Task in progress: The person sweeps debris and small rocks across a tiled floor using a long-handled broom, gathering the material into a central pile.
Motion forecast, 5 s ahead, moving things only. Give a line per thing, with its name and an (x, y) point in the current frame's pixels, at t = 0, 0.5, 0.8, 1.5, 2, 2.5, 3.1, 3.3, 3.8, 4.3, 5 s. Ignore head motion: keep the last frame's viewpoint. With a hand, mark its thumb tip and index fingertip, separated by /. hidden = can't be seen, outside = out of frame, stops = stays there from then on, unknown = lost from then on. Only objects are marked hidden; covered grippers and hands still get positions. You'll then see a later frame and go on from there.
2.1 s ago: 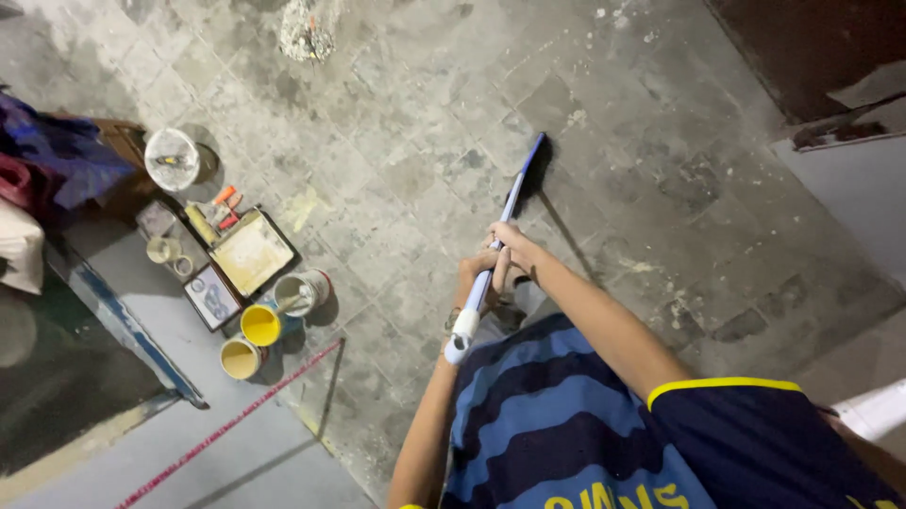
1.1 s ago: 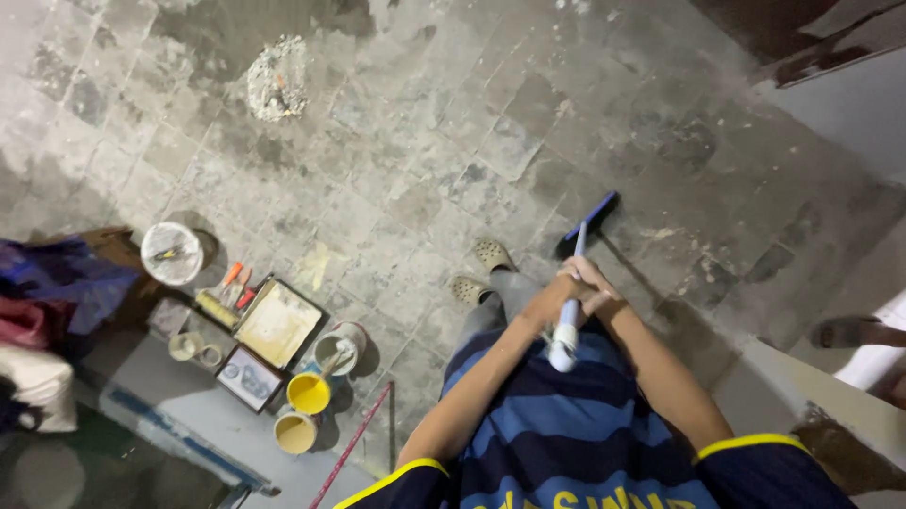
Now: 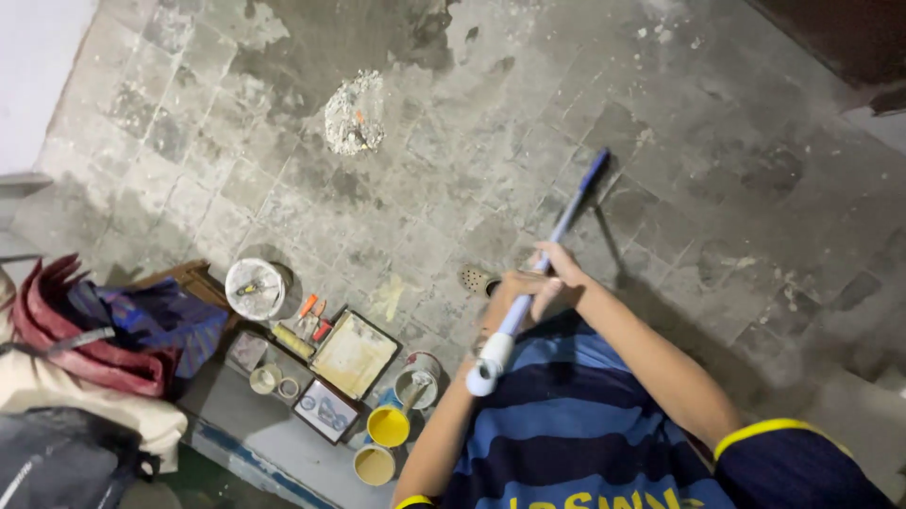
blue long-handled broom: (555, 238) (494, 201) (414, 172) (426, 159) (390, 131) (280, 101) (377, 115) (357, 104) (288, 76) (373, 79) (312, 51)
left hand: (556, 286)/(548, 297) (478, 235)/(470, 248) (385, 203)/(383, 223) (390, 188)/(381, 197) (352, 161)/(337, 170) (217, 117)/(209, 130) (351, 152)/(344, 159) (330, 133)/(320, 140) (231, 81)/(229, 100) (328, 115)/(324, 126) (266, 60)/(257, 73)
right hand: (536, 243)/(538, 254) (477, 221)/(478, 225) (406, 196)/(403, 200) (434, 177)/(435, 183) (389, 156)/(387, 161) (294, 136)/(294, 138) (387, 142)/(389, 150) (370, 129)/(372, 135) (305, 115)/(303, 116) (394, 108)/(399, 115) (342, 90)/(337, 99)

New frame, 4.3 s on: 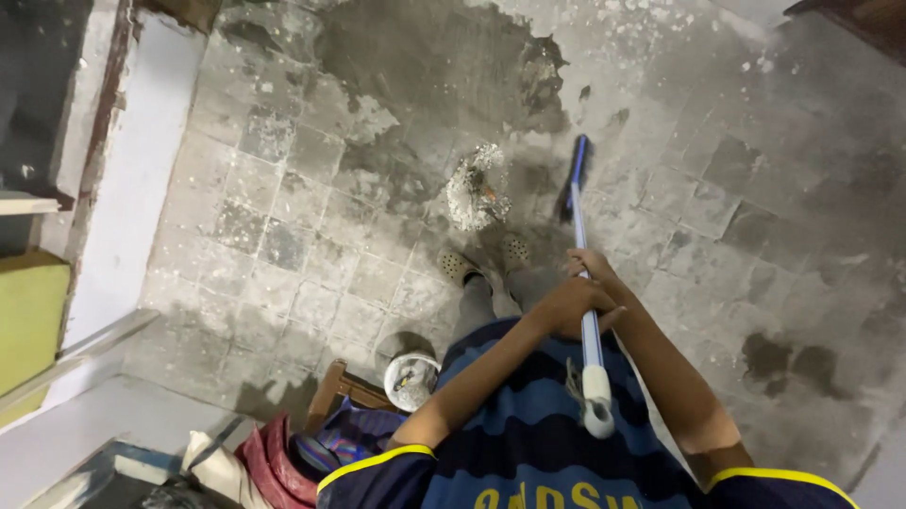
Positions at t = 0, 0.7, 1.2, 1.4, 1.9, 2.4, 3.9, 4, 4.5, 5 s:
blue long-handled broom: (580, 242) (506, 224) (558, 167) (553, 175) (518, 237) (590, 224) (684, 285) (704, 271) (800, 355) (767, 319)
left hand: (618, 315)/(600, 320) (535, 272)/(523, 284) (590, 212)/(577, 220) (587, 215)/(576, 231) (567, 292)/(557, 290) (648, 274)/(629, 262) (749, 322)/(754, 322) (769, 299)/(782, 301) outside (879, 364)/(892, 361)
right hand: (562, 246)/(572, 253) (498, 237)/(492, 245) (543, 184)/(539, 197) (531, 195)/(533, 208) (501, 256)/(508, 257) (575, 231)/(576, 231) (678, 296)/(687, 299) (699, 280)/(708, 283) (847, 384)/(818, 357) (773, 315)/(753, 299)

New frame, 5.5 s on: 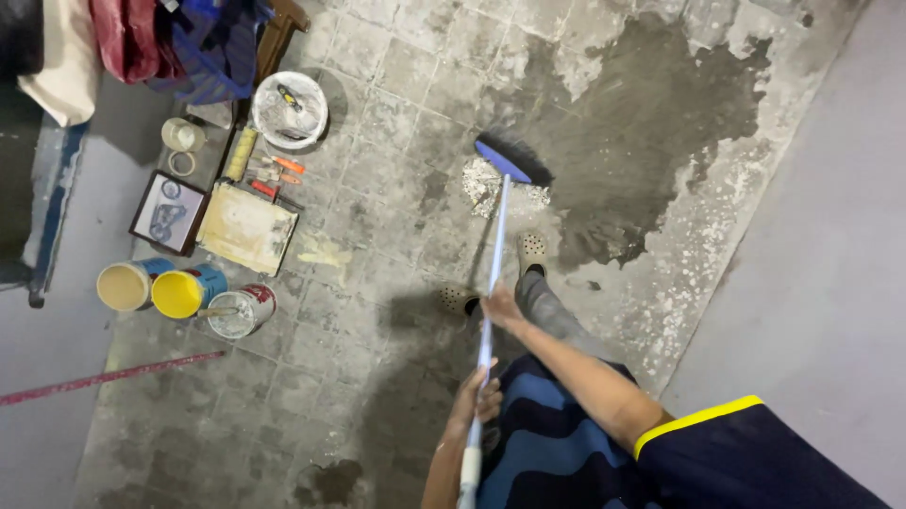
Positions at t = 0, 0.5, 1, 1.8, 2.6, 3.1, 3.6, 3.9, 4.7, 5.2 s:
blue long-handled broom: (494, 277) (566, 187) (541, 160) (455, 95) (605, 60) (541, 79) (415, 159) (499, 137) (517, 135) (415, 138)
left hand: (484, 365)/(496, 356) (549, 258)/(552, 264) (524, 209)/(520, 218) (438, 146)/(437, 118) (582, 85)/(580, 101) (487, 151)/(493, 166) (391, 245)/(397, 264) (443, 229)/(428, 239) (471, 182)/(453, 194) (373, 191)/(357, 211)
right hand: (482, 289)/(486, 279) (551, 201)/(561, 188) (523, 157)/(525, 164) (447, 111)/(449, 116) (589, 71)/(594, 75) (515, 120)/(521, 122) (388, 188)/(411, 181) (482, 146)/(506, 143) (487, 146)/(492, 154) (393, 162)/(400, 162)

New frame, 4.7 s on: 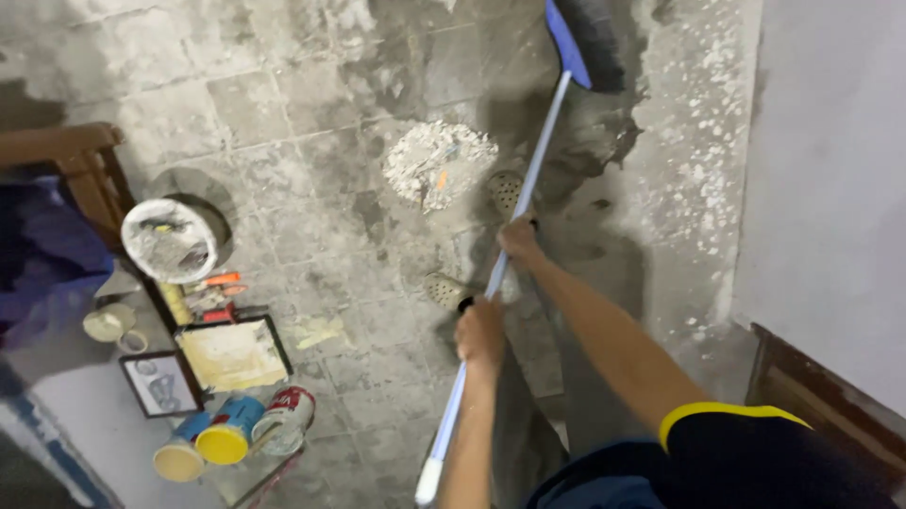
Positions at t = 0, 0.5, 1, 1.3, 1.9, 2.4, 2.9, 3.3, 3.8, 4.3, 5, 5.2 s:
blue long-handled broom: (521, 212) (421, 279) (574, 209) (495, 222) (428, 274) (460, 184) (387, 134) (363, 103) (282, 25) (315, 83) (323, 110) (334, 119)
left hand: (498, 297)/(486, 313) (407, 381)/(403, 397) (537, 274)/(525, 279) (469, 299)/(453, 311) (404, 369)/(388, 379) (406, 225)/(404, 228) (359, 165)/(362, 163) (290, 137)/(289, 139) (152, 8)/outside (205, 39)/(181, 21) outside/(280, 7) (239, 35)/(304, 66)
right hand: (496, 233)/(506, 236) (413, 301)/(419, 295) (552, 209)/(548, 219) (467, 227)/(472, 234) (412, 270)/(414, 271) (437, 170)/(440, 176) (360, 83)/(354, 92) (327, 45)/(309, 54) outside/(245, 12) (309, 68)/(307, 77) (377, 98)/(367, 96) (376, 103)/(364, 100)

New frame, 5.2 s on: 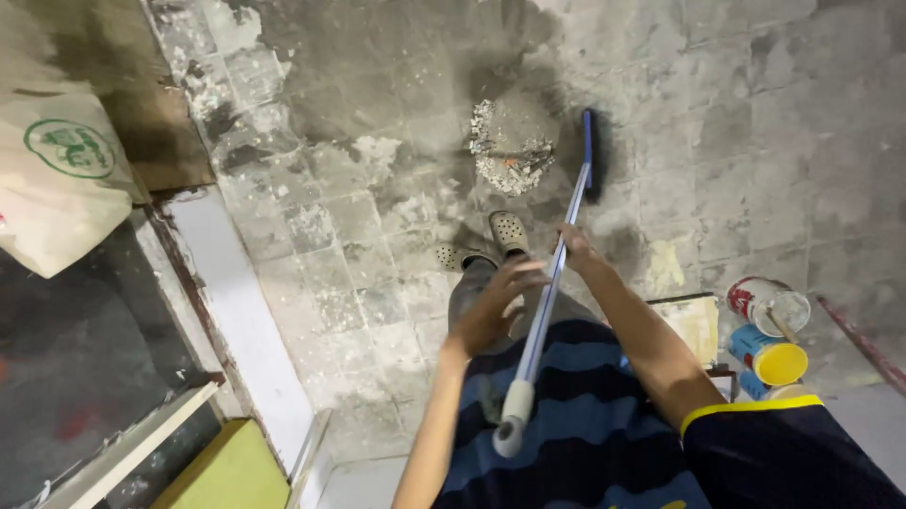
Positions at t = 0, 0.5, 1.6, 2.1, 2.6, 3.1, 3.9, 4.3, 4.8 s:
blue long-handled broom: (561, 252) (551, 255) (582, 233) (574, 245) (604, 261) (636, 207) (611, 175) (727, 96) outside
left hand: (523, 315)/(545, 283) (569, 295)/(555, 308) (601, 248)/(586, 267) (604, 258)/(604, 268) (641, 283)/(646, 289) (687, 229)/(686, 241) (665, 217)/(653, 217) (791, 85)/(772, 75) outside
right hand: (551, 216)/(548, 225) (536, 223)/(532, 239) (575, 197)/(569, 208) (552, 231)/(561, 230) (580, 223)/(581, 242) (582, 178)/(592, 189) (576, 161)/(578, 170) (675, 76)/(669, 83) outside

